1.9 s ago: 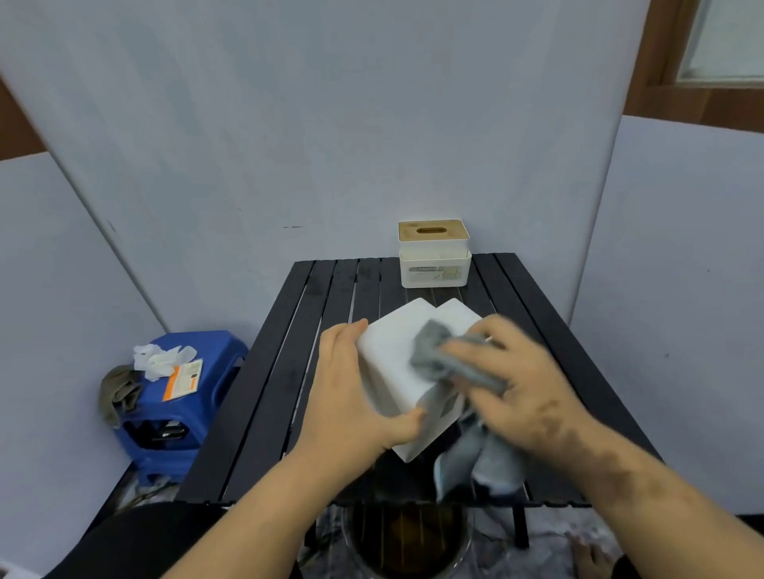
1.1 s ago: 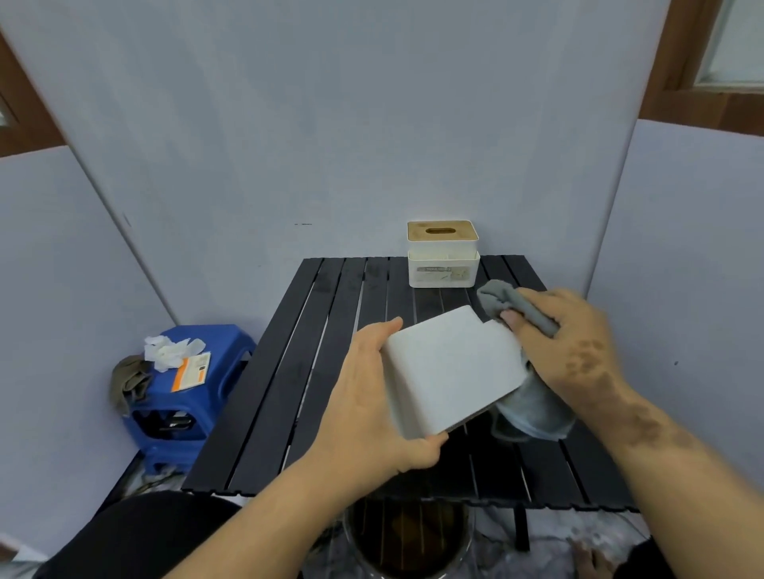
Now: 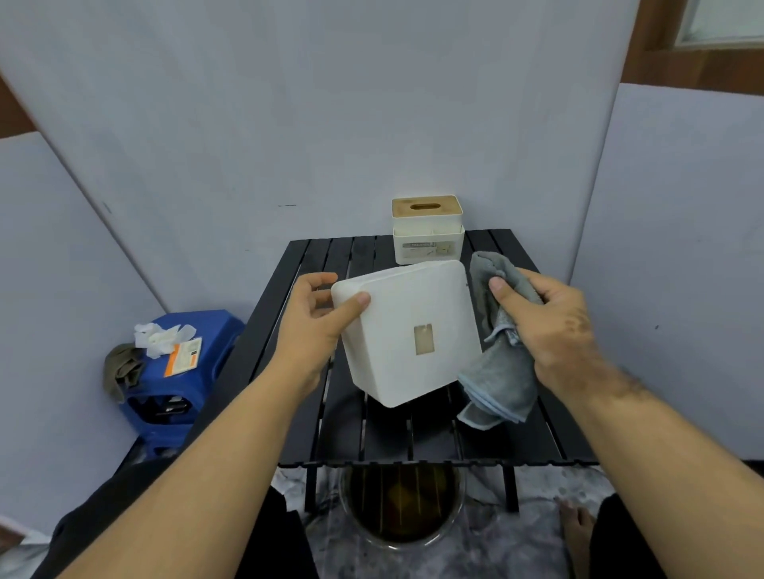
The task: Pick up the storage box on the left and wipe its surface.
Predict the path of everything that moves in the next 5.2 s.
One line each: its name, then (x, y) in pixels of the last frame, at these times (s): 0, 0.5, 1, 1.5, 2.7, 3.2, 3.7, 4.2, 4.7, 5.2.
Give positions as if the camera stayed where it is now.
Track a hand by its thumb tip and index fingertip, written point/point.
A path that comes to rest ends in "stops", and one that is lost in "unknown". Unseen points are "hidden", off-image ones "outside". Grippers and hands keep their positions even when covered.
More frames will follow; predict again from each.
white storage box with wooden lid: (408, 331) (400, 324) (400, 331) (405, 334) (392, 328) (392, 329) (397, 350) (405, 355) (402, 336) (386, 341)
gray cleaning cloth: (499, 346) (426, 323) (389, 314) (389, 322) (476, 382) (476, 393) (457, 339) (488, 370) (491, 397) (473, 411)
left hand: (368, 296)/(339, 278) (353, 293)/(343, 292) (358, 300)/(345, 294) (360, 304)/(351, 293) (348, 299)/(338, 297) (352, 301)/(337, 297) (377, 333)/(355, 312) (373, 358)/(352, 298) (369, 393)/(359, 283) (363, 409)/(351, 317)
right hand: (495, 280)/(490, 264) (412, 324)/(412, 304) (388, 328)/(379, 299) (380, 327)/(370, 295) (466, 360)/(453, 336) (463, 360)/(448, 335) (452, 289)/(445, 257) (488, 322)/(486, 290) (482, 343)/(477, 321) (464, 366)/(454, 352)

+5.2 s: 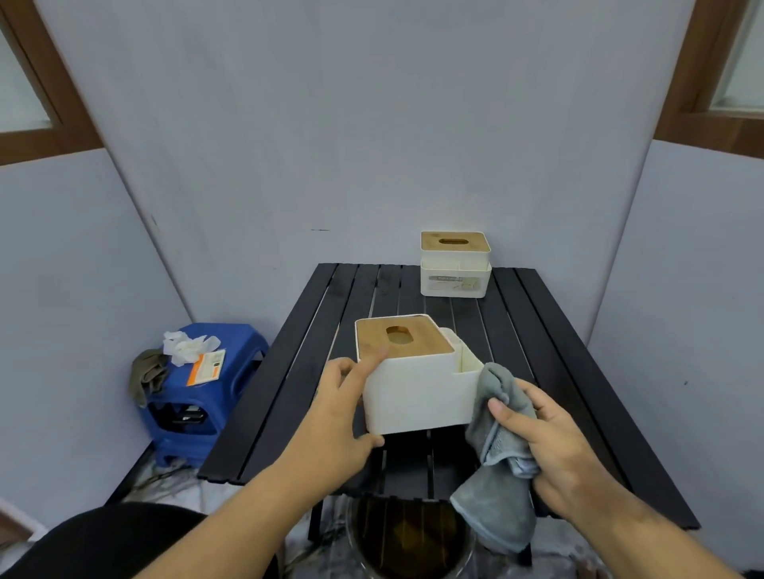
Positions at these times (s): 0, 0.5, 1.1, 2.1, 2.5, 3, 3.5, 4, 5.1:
white storage box with wooden lid: (415, 374) (405, 372) (410, 373) (432, 372) (441, 372) (457, 366) (437, 365) (446, 370) (455, 387)
gray cleaning cloth: (499, 454) (493, 468) (536, 431) (507, 421) (519, 412) (426, 387) (502, 394) (486, 386) (431, 329)
left hand: (388, 441)/(385, 348) (377, 404)/(375, 373) (366, 391)/(371, 358) (382, 351)/(378, 352) (397, 370)/(389, 342) (418, 408)/(407, 397) (411, 393)/(393, 398) (413, 397)/(396, 397) (423, 412)/(404, 411)
right hand: (492, 407)/(482, 391) (473, 422)/(469, 404) (497, 380)/(495, 362) (486, 405)/(474, 386) (499, 378)/(492, 357) (434, 408)/(423, 387) (505, 382)/(489, 380) (495, 412)/(476, 389) (436, 325)/(426, 319)

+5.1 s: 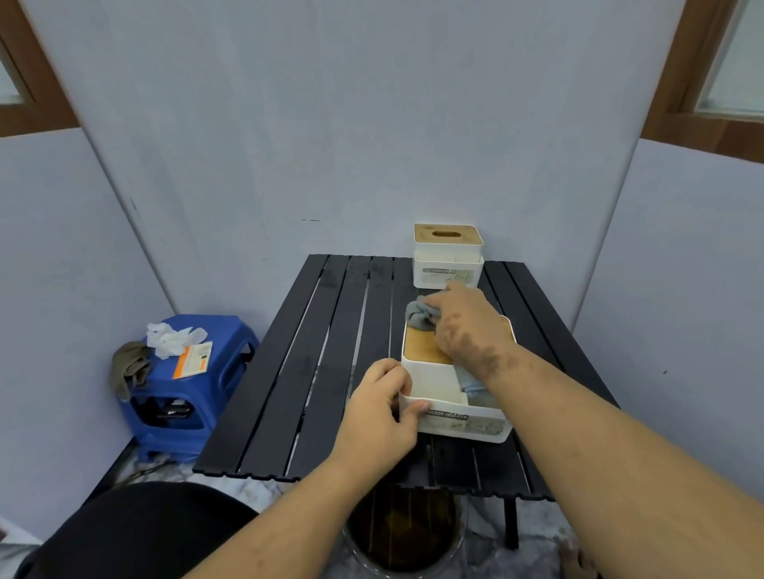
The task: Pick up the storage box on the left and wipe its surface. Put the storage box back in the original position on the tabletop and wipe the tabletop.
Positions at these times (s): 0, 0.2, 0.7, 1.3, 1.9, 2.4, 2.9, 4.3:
white storage box with wooden lid: (456, 377) (459, 374) (448, 373) (407, 341) (355, 252) stops
gray cleaning cloth: (430, 320) (530, 381) (523, 405) (467, 368) (391, 276) (386, 274) (414, 279) (510, 359)
left hand: (424, 402)/(406, 401) (422, 401)/(404, 400) (415, 399)/(397, 395) (380, 369)/(370, 328) (333, 267)/(325, 241) (332, 262)/(328, 240) (333, 281)/(321, 256) (296, 406)/(292, 379)
right hand: (435, 316)/(425, 310) (501, 323)/(490, 330) (498, 410)/(523, 365) (439, 381)/(460, 318) (374, 273)/(387, 234) (371, 271)/(384, 232) (412, 270)/(407, 231) (509, 362)/(515, 344)

